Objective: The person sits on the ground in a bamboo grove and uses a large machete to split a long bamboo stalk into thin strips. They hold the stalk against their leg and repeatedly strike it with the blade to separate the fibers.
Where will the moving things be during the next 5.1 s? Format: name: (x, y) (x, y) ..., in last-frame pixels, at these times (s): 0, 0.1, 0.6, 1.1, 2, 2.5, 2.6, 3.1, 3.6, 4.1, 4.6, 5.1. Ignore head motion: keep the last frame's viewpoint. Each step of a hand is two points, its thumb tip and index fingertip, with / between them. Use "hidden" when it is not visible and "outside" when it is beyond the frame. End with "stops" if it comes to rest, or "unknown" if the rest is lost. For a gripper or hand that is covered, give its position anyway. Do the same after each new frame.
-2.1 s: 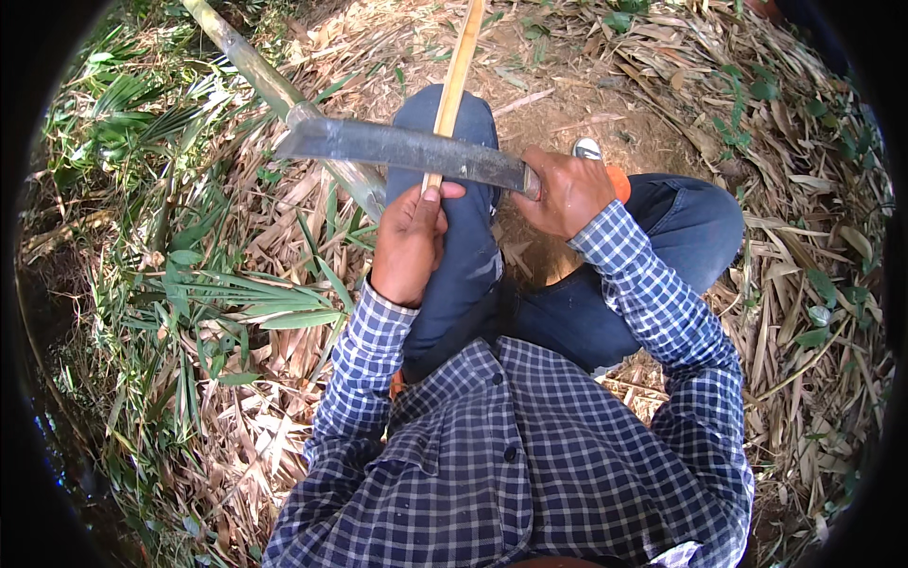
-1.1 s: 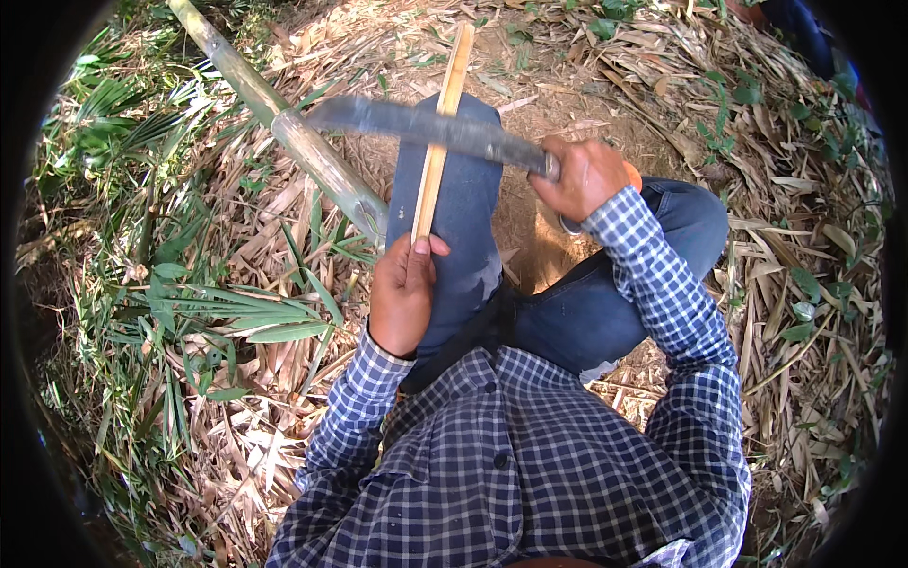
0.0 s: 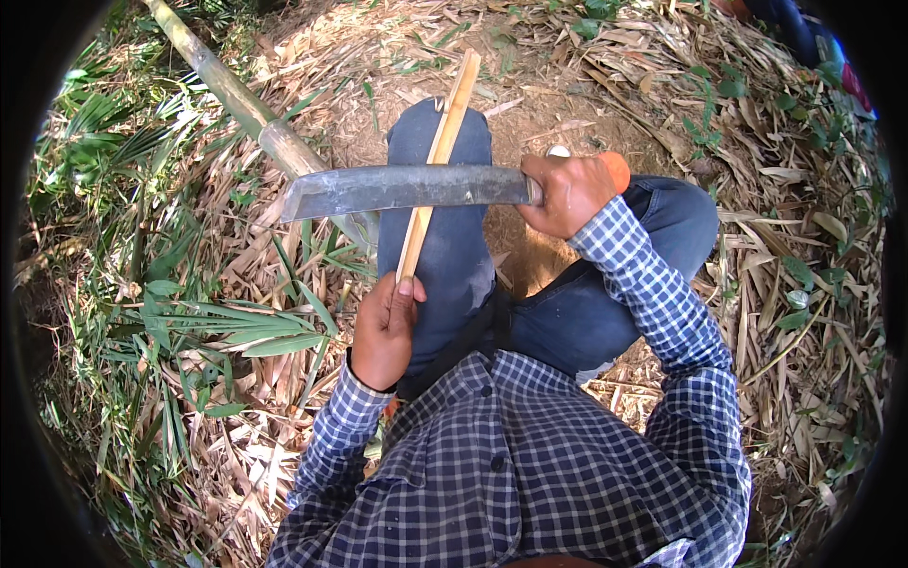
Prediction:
machete with orange handle: (454, 185) (471, 119) (520, 58) (445, 189) (457, 159) (432, 195) (436, 248) (460, 157) (495, 99) (455, 205) (475, 160) (503, 95)
thin split bamboo strip: (437, 163) (434, 167) (425, 161) (442, 133) (419, 167) (420, 147) (429, 150) (432, 170) (417, 184) (421, 177) (416, 189) (414, 175)
left hand: (406, 278)/(420, 300) (405, 283)/(418, 305) (397, 275)/(418, 286) (409, 245)/(416, 225) (390, 287)/(388, 259) (396, 255)/(418, 268) (402, 252)/(421, 265) (400, 278)/(421, 293) (387, 288)/(405, 307) (390, 276)/(407, 295) (382, 294)/(397, 313) (385, 287)/(402, 306)
right hand: (528, 182)/(537, 168) (532, 165)/(541, 153) (560, 126)/(568, 122) (517, 215)/(527, 192) (524, 168)/(531, 155) (509, 231)/(518, 211) (503, 256)/(518, 236) (526, 211)/(536, 193) (540, 171)/(548, 155) (529, 236)/(536, 216) (537, 194)/(545, 182) (555, 163)/(561, 149)

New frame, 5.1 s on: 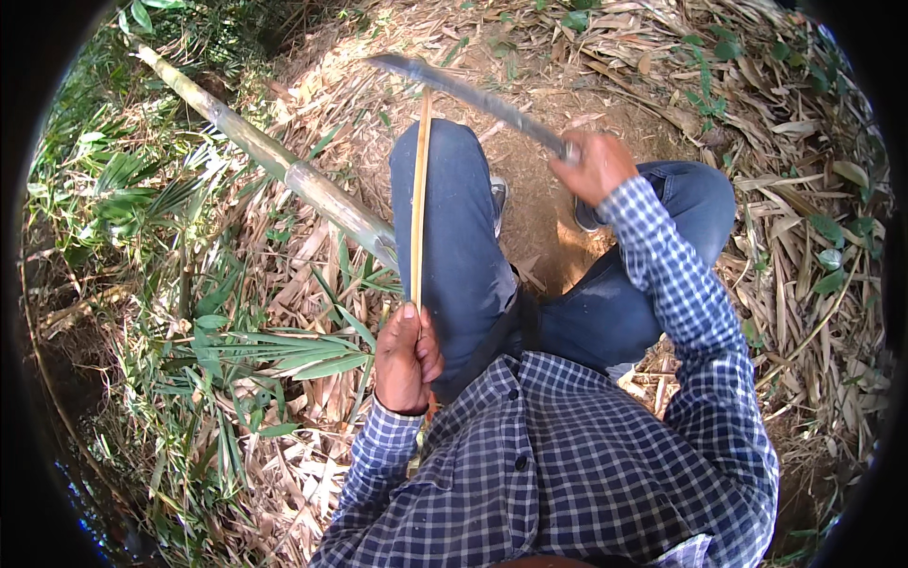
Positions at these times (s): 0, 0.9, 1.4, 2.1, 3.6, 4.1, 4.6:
machete with orange handle: (494, 106) (461, 225) (481, 126) (466, 223) (472, 143) (452, 262) (463, 205)
thin split bamboo strip: (418, 199) (426, 200) (427, 221) (428, 179) (424, 204) (436, 176) (429, 191)
left hand: (407, 304)/(424, 320) (415, 311)/(432, 333) (415, 327)/(431, 349) (415, 294)/(415, 270) (406, 320)/(411, 296) (424, 294)/(428, 269) (419, 308)/(421, 279)
right hand: (556, 164)/(561, 148) (533, 232)/(539, 213) (544, 173)/(550, 159) (535, 247)/(545, 229) (537, 171)/(543, 156) (529, 268)/(534, 248) (532, 230)/(534, 207)

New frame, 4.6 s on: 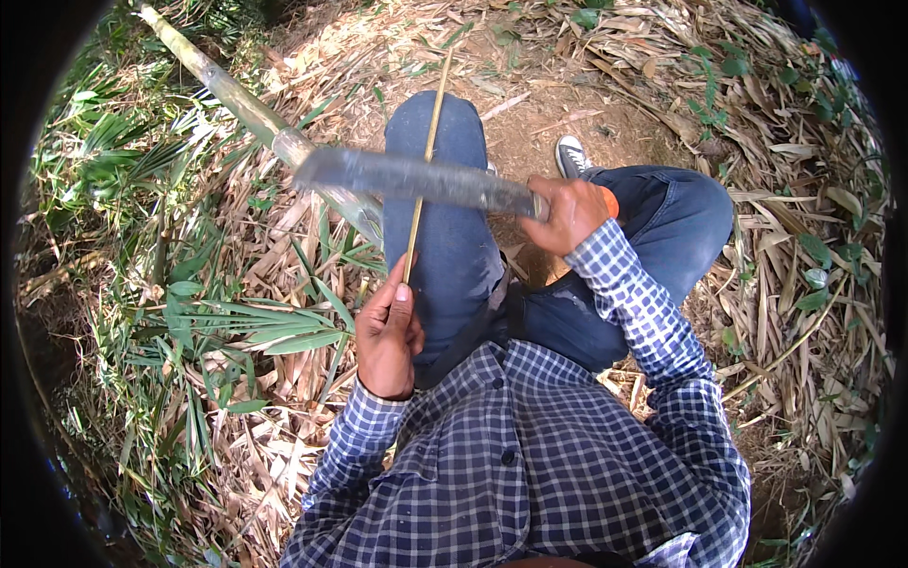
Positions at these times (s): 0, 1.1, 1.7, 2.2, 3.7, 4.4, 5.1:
machete with orange handle: (457, 186) (498, 78) (448, 237) (459, 159) (445, 247) (449, 179) (448, 170)
thin split bamboo strip: (426, 168) (425, 178) (418, 165) (417, 177) (429, 174) (418, 183) (412, 196)
left hand: (405, 287)/(408, 258) (402, 300)/(404, 268) (406, 288)/(408, 254) (405, 301)/(408, 269) (407, 291)/(415, 266) (394, 300)/(403, 271) (394, 312)/(404, 281)
right hand: (526, 217)/(530, 194) (538, 151)/(544, 139) (521, 246)/(523, 221) (526, 210)/(532, 192) (515, 250)/(524, 231) (514, 209)/(515, 187) (509, 187)/(513, 169)

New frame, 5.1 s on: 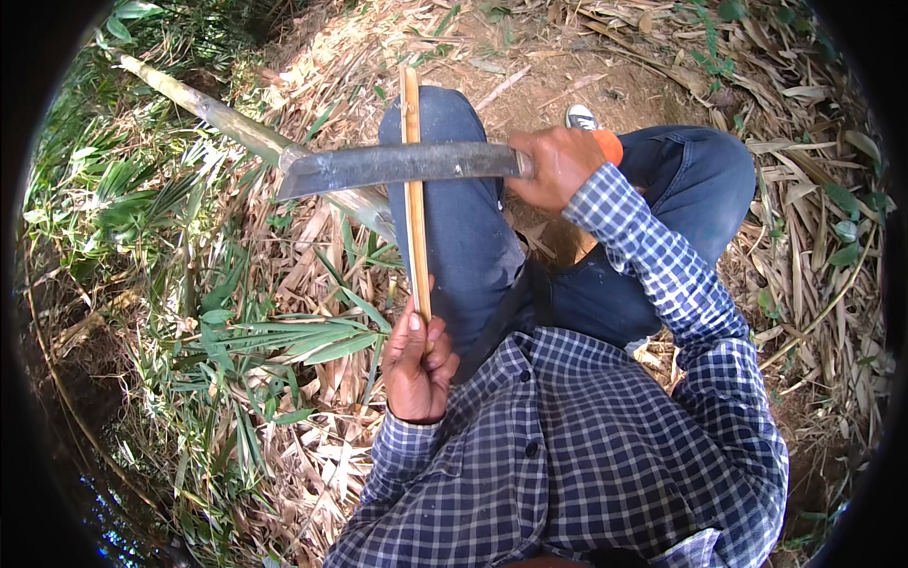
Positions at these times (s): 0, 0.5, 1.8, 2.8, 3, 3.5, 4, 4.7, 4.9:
machete with orange handle: (448, 160) (451, 129) (439, 137) (446, 203) (444, 155) (449, 199) (446, 147) (439, 153) (445, 158)
thin split bamboo strip: (414, 195) (421, 201) (398, 170) (415, 142) (417, 148) (412, 163) (418, 175) (415, 191) (416, 193)
left hand: (412, 313)/(420, 280) (417, 322)/(425, 289) (399, 278)/(425, 257) (422, 248)/(448, 240) (426, 256)/(450, 247) (422, 273)/(448, 265) (422, 293)/(449, 284) (417, 310)/(445, 304) (418, 313)/(446, 308)
right hand: (514, 168)/(516, 149) (513, 154)/(517, 137) (510, 166)/(517, 142) (519, 211)/(518, 187) (522, 188)/(524, 168) (515, 195)/(516, 171) (514, 178)/(516, 159) (502, 174)/(506, 155) (505, 176)/(511, 156)

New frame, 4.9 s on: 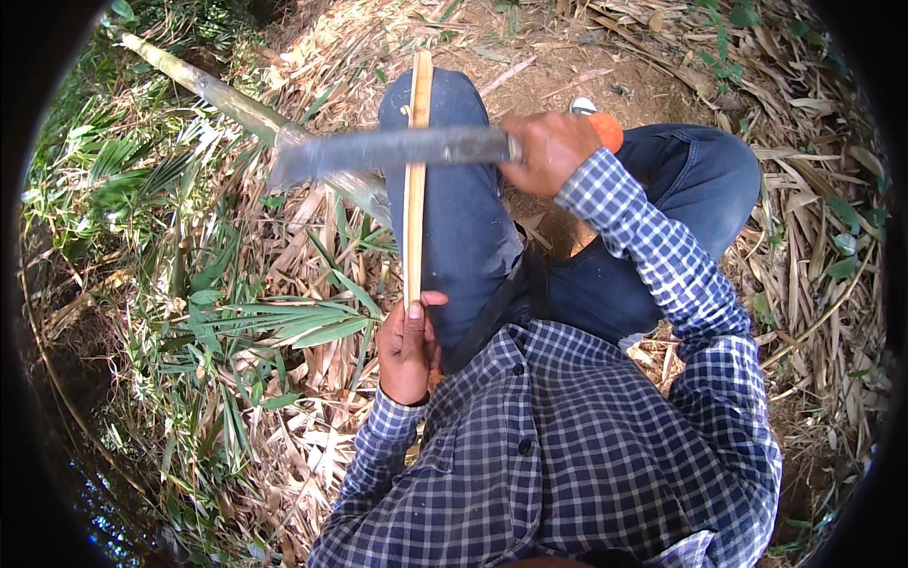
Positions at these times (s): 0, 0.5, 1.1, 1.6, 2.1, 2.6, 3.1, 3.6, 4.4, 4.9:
machete with orange handle: (445, 145) (449, 146) (455, 102) (443, 155) (445, 236) (445, 198) (443, 166) (441, 166) (469, 97) (447, 188)
thin split bamboo strip: (414, 179) (411, 185) (418, 193) (415, 200) (416, 161) (419, 159) (422, 167) (417, 182) (420, 203) (429, 188)
left hand: (412, 303)/(440, 299) (408, 306)/(437, 304) (410, 319)/(437, 320) (412, 323)/(435, 325) (413, 286)/(439, 293) (424, 281)/(446, 292) (425, 287)/(447, 299) (418, 308)/(440, 324) (414, 329)/(435, 344) (422, 318)/(445, 331)
right hand: (506, 166)/(513, 146) (518, 161)/(520, 143) (516, 146)/(519, 127) (506, 148)/(512, 131) (513, 240)/(518, 211) (513, 213)/(518, 189) (511, 194)/(518, 173) (512, 177)/(514, 159) (523, 143)/(529, 127) (513, 219)/(526, 195)

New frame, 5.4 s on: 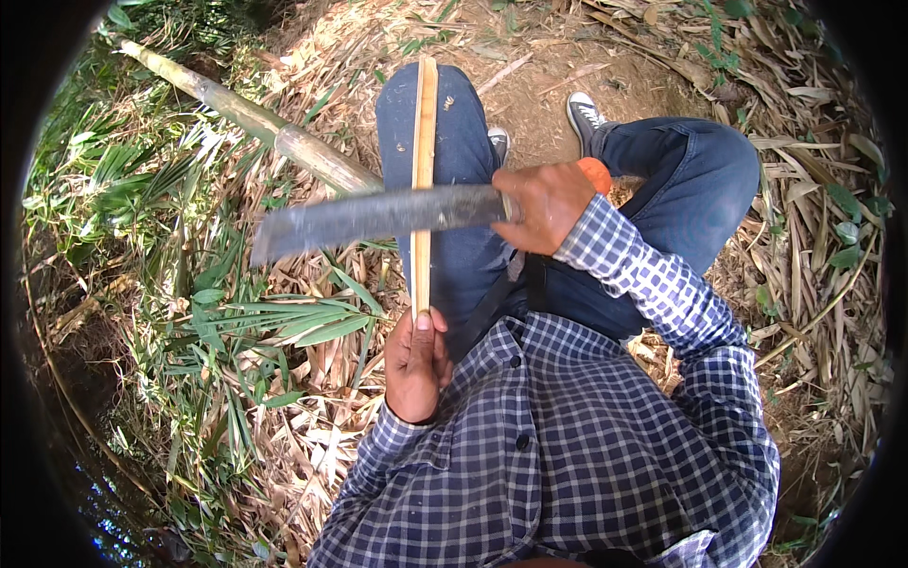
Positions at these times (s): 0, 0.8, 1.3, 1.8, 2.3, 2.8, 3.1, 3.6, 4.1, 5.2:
machete with orange handle: (433, 209) (431, 165) (431, 158) (447, 116) (440, 220) (446, 209) (441, 189) (466, 80) (451, 112) (453, 114)
thin split bamboo strip: (421, 185) (416, 192) (418, 202) (419, 208) (408, 148) (419, 157) (418, 162) (420, 188) (416, 177) (406, 186)
left hand: (416, 311)/(441, 326) (416, 323)/(439, 335) (419, 333)/(438, 348) (416, 343)/(438, 357) (403, 245)/(424, 250) (409, 266)/(426, 282) (405, 277)/(424, 296) (402, 302)/(422, 323) (400, 289)/(413, 309) (393, 306)/(406, 324)
right hand: (501, 213)/(510, 187) (499, 188)/(501, 167) (500, 175)/(502, 155) (510, 149)/(515, 130) (514, 243)/(519, 214) (519, 217)/(520, 189) (516, 200)/(517, 173) (528, 137)/(536, 122) (530, 169)/(535, 150) (529, 146)/(530, 125)

